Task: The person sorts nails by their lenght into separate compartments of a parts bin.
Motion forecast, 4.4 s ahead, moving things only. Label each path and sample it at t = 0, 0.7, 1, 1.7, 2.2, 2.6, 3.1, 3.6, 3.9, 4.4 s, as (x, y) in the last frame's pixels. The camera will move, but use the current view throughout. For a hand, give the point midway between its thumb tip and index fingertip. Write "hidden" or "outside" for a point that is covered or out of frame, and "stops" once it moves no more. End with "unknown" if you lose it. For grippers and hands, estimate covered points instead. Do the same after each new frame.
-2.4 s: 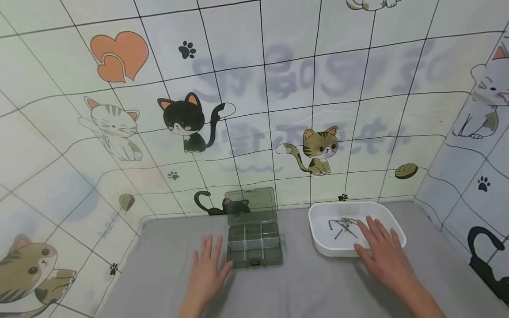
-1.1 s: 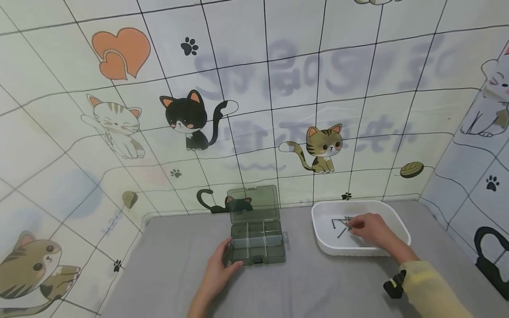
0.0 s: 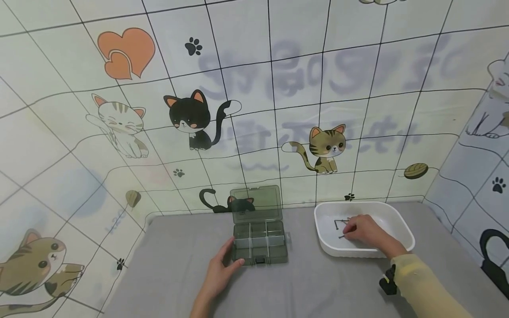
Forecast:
long metal nail: (343, 236) (341, 237) (341, 236) (341, 228) (333, 222) (323, 221) (301, 227) (282, 238) (275, 238) (275, 238)
right hand: (348, 236) (347, 238) (346, 237) (345, 231) (338, 226) (329, 223) (306, 228) (287, 240) (280, 240) (279, 240)

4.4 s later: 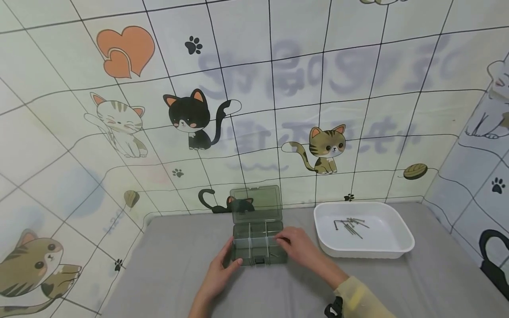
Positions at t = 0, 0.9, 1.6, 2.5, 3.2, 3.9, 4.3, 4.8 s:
long metal nail: (274, 238) (275, 253) stops
right hand: (279, 240) (323, 223) (350, 228) (356, 222) (354, 221) (353, 223) stops

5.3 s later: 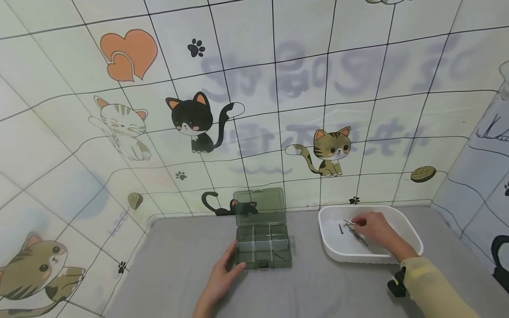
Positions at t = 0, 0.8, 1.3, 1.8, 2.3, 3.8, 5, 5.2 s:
long metal nail: (348, 222) (344, 219) (339, 219) (333, 222) (325, 225) (285, 245) (282, 256) (282, 256)
right hand: (359, 227) (355, 225) (349, 225) (344, 227) (336, 230) (293, 247) (315, 239) (320, 239)

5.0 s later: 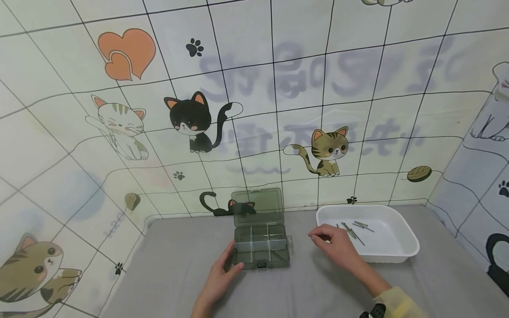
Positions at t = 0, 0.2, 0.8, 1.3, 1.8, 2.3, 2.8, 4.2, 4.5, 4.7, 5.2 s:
long metal nail: (360, 239) (360, 239) (360, 239) (360, 239) (360, 239) (360, 239) (360, 239) (355, 234) (354, 232) (353, 231) (346, 228)
right hand: (313, 238) (318, 238) (335, 232) (342, 228) (353, 224) (353, 225) (360, 233) (361, 238) unknown

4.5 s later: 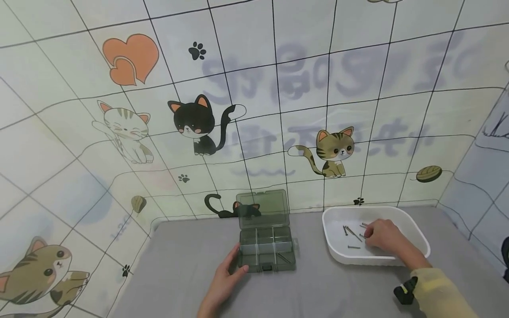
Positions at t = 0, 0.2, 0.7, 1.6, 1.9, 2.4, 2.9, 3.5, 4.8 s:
long metal nail: (361, 234) (360, 233) (353, 230) (335, 229) (325, 229) (310, 236) (299, 244) (290, 248) (288, 250)

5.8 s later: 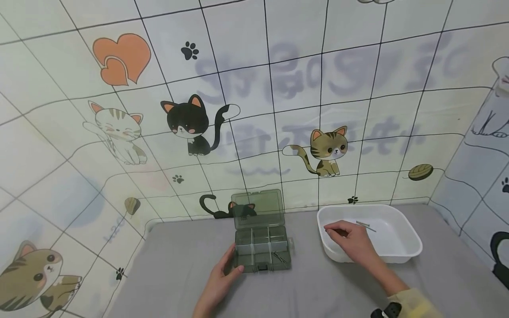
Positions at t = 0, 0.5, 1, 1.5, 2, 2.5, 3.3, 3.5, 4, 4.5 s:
right hand: (329, 230) (345, 229) (357, 223) (355, 226) (354, 232) (354, 234) stops

